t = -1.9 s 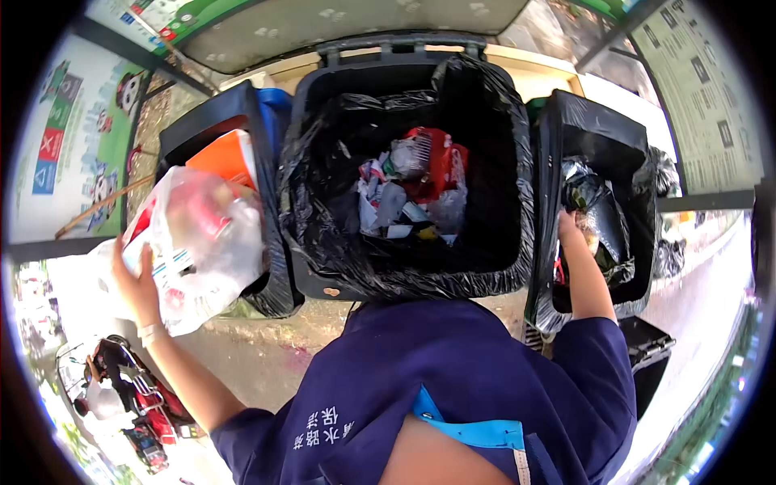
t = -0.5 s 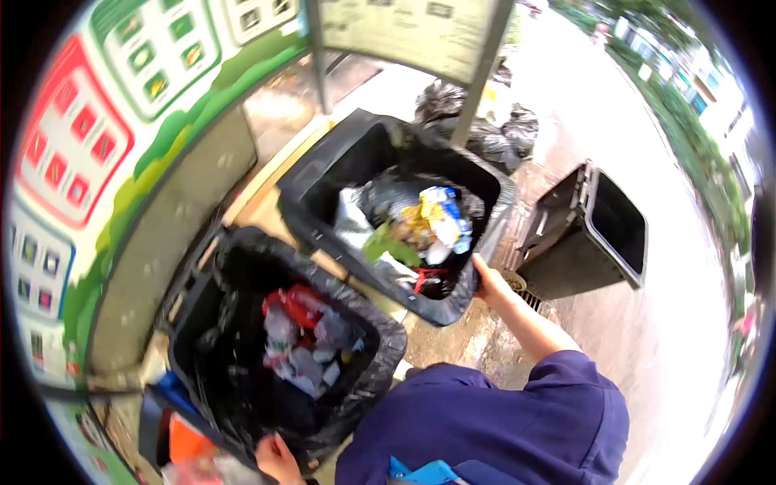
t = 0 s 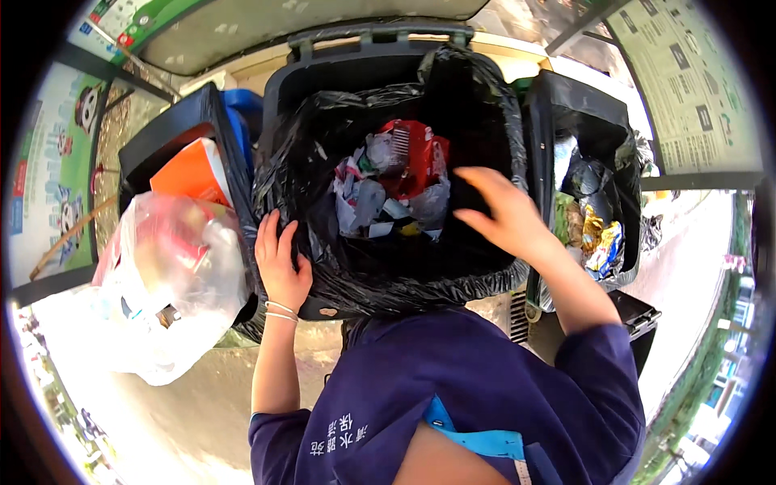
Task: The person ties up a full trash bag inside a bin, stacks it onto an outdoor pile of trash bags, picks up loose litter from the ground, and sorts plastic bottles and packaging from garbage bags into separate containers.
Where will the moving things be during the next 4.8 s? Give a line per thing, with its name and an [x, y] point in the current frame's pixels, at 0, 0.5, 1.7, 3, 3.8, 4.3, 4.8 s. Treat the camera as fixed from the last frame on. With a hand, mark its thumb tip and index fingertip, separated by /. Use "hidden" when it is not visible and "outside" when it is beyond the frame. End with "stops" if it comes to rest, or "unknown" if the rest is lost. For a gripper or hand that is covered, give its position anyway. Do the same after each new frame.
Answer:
white plastic bag with red print: [358, 198] [358, 198] [358, 198] [375, 217] [371, 212] stops
left hand: [296, 255]/[294, 223] [304, 258]/[302, 233] [306, 264]/[306, 249] [305, 268]/[306, 258] [302, 274]/[305, 263] [301, 273]/[303, 264] [304, 269]/[301, 253]
right hand: [467, 212]/[466, 171] [373, 173]/[367, 140] [353, 169]/[362, 149] [371, 232]/[370, 227] [383, 197]/[387, 183] [387, 220]/[385, 217] [368, 198]/[369, 191]

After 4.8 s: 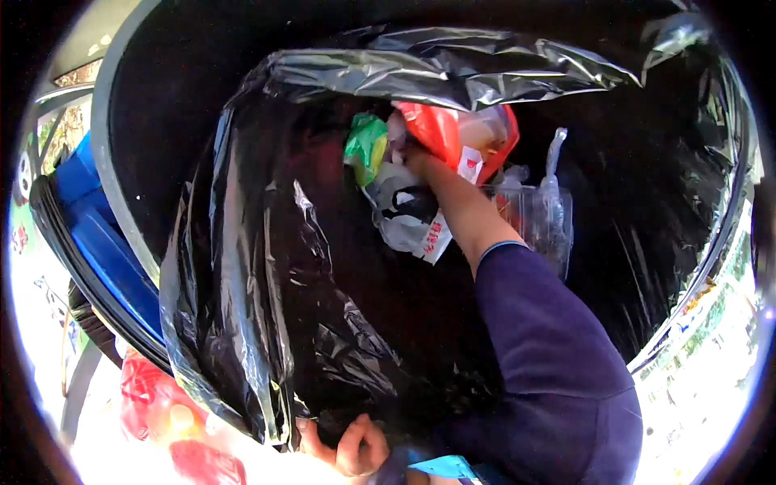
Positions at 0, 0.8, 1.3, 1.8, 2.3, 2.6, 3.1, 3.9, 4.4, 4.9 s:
green wheelie bin: [715, 246] [715, 246] [715, 246] [715, 246] [665, 270] [656, 314] [613, 392] [576, 396] [572, 392] [571, 378]
full black trash bag: [711, 267] [711, 267] [711, 267] [711, 267] [690, 279] [659, 335] [608, 414] [576, 415] [571, 410] [572, 392]
left hand: [364, 421]/[356, 417] [345, 410]/[344, 410] [327, 388]/[313, 386] [433, 465]/[433, 480] [473, 425]/[473, 425] [524, 415]/[517, 414] [562, 412]/[558, 397] [537, 416]/[534, 407] [531, 414]/[529, 407] [516, 418]/[511, 417]
right hand: [400, 157]/[398, 143] [458, 269]/[462, 210] [668, 335]/[669, 331] [661, 311]/[649, 287] [673, 297]/[665, 278] [649, 334]/[641, 318] [605, 387]/[597, 376] [578, 399]/[573, 391] [571, 404]/[564, 396] [595, 377]/[586, 373]

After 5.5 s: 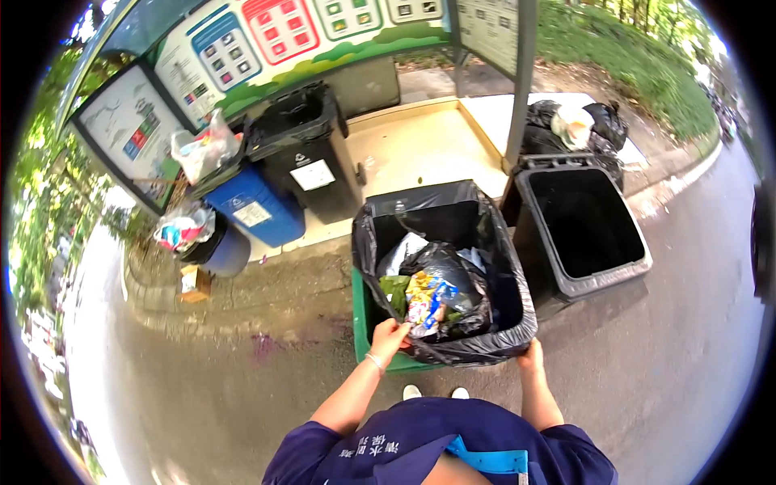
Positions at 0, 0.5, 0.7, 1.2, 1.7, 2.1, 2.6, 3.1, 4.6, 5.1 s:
full black trash bag: [441, 279] [432, 265] [426, 259] [435, 264] [430, 288] [431, 288] [436, 266] [426, 274] [430, 290] [440, 289]
left hand: [409, 324]/[406, 330] [381, 314]/[371, 320] [379, 317]/[372, 321] [389, 317]/[380, 321] [338, 259]/[335, 261] [264, 315]/[256, 309] [505, 281]/[495, 229] [516, 254]/[519, 245] [408, 255]/[404, 216] [409, 244]/[414, 231]
right hand: [529, 326]/[519, 323] [527, 273]/[533, 266] [505, 212]/[515, 208] [489, 177]/[488, 177] [509, 273]/[526, 232] [560, 242]/[570, 225] [549, 223]/[548, 214] [487, 266]/[508, 246] [427, 265]/[424, 269] [449, 262]/[445, 263]

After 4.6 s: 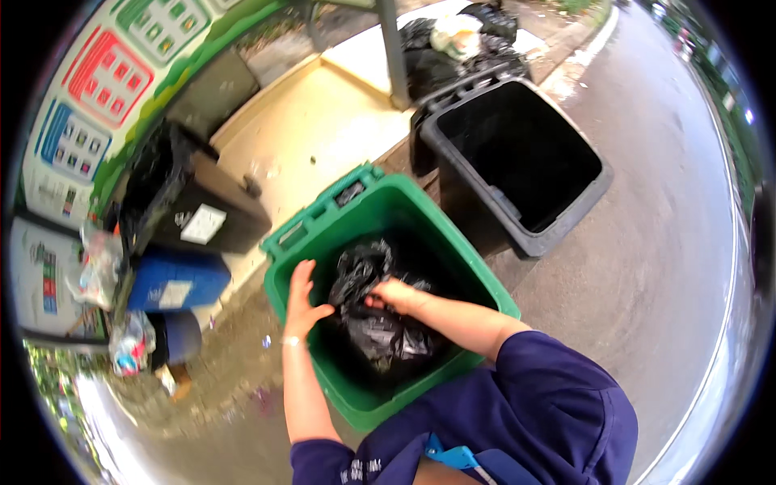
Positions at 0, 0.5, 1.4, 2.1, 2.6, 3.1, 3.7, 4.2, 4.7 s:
full black trash bag: [382, 309] [390, 308] [377, 303] [406, 298] [389, 309] [391, 304] [395, 301] [397, 304] [407, 296]
left hand: [339, 307]/[310, 261] [333, 294]/[331, 262] [321, 277]/[329, 284] [380, 275]/[379, 263] [362, 276]/[358, 277] [369, 291]/[353, 273] [343, 270]/[352, 264] [348, 260]/[354, 261] [310, 266]/[313, 263]
right hand: [364, 290]/[364, 296] [387, 274]/[384, 278] [414, 221]/[402, 241] [373, 253]/[361, 257] [360, 305]/[345, 284] [362, 255]/[356, 261] [361, 280]/[354, 261] [371, 298]/[352, 284] [433, 315]/[425, 308]

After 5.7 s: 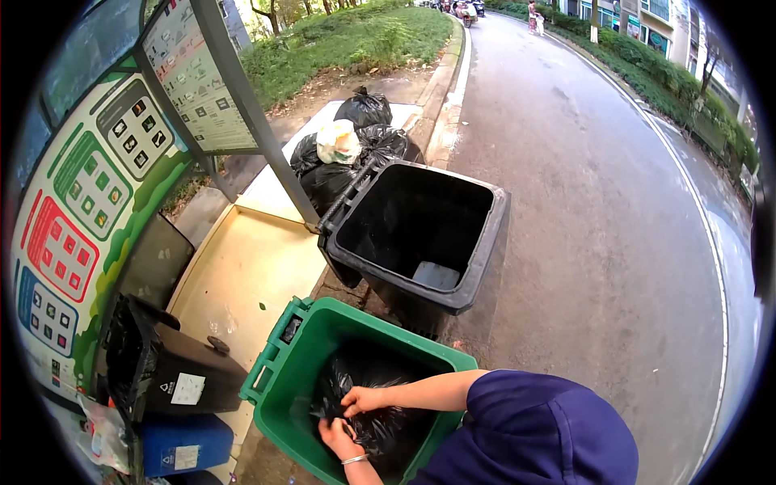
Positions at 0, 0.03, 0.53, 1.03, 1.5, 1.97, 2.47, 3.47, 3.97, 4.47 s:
full black trash bag: [367, 403] [367, 403] [376, 409] [376, 407] [378, 406] [373, 417] [357, 418] [363, 407] [370, 419] hidden
left hand: [335, 421]/[329, 413] [331, 421]/[323, 413] [334, 390]/[332, 380] [349, 405]/[347, 396] [351, 404]/[340, 398] [339, 401]/[344, 403] [324, 416]/[315, 415] [346, 470]/[334, 479] [351, 481]/outside [351, 468]/[340, 469]
right hand: [345, 414]/[343, 412] [343, 409]/[346, 410] [353, 424]/[346, 417] [351, 406]/[339, 399] [352, 404]/[336, 398] [363, 408]/[350, 407] [364, 430]/[335, 405] [359, 386]/[350, 383] [360, 412]/[356, 409] outside

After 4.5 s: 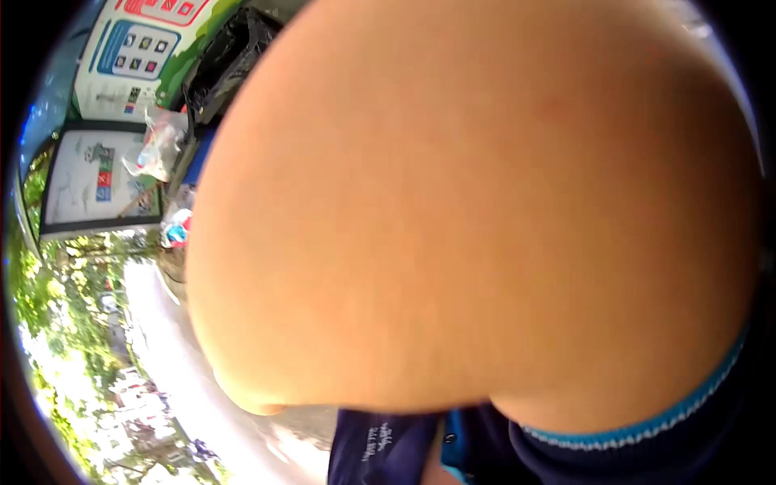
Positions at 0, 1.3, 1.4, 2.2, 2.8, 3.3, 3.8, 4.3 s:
green wheelie bin: [441, 171] [441, 171] [441, 171] [508, 290] [531, 332] [548, 350] [566, 350] [590, 345]
full black trash bag: hidden [446, 199] [439, 207] [495, 283] [518, 331] [546, 366] [616, 431] [636, 457]
left hand: [383, 239]/[373, 233] [377, 260]/[359, 256] [376, 265]/[357, 261] [465, 264]/[420, 239] [527, 329]/[491, 316] [560, 375]/[542, 354] [591, 382]/[575, 367] [616, 379]/[604, 361]
right hand: [370, 281]/[363, 271] [431, 201]/[438, 188] [429, 205]/[437, 192] [502, 313]/[503, 294] [521, 355]/[523, 342] [551, 386]/[545, 375] [623, 463]/[626, 458] [627, 482]/[632, 477]

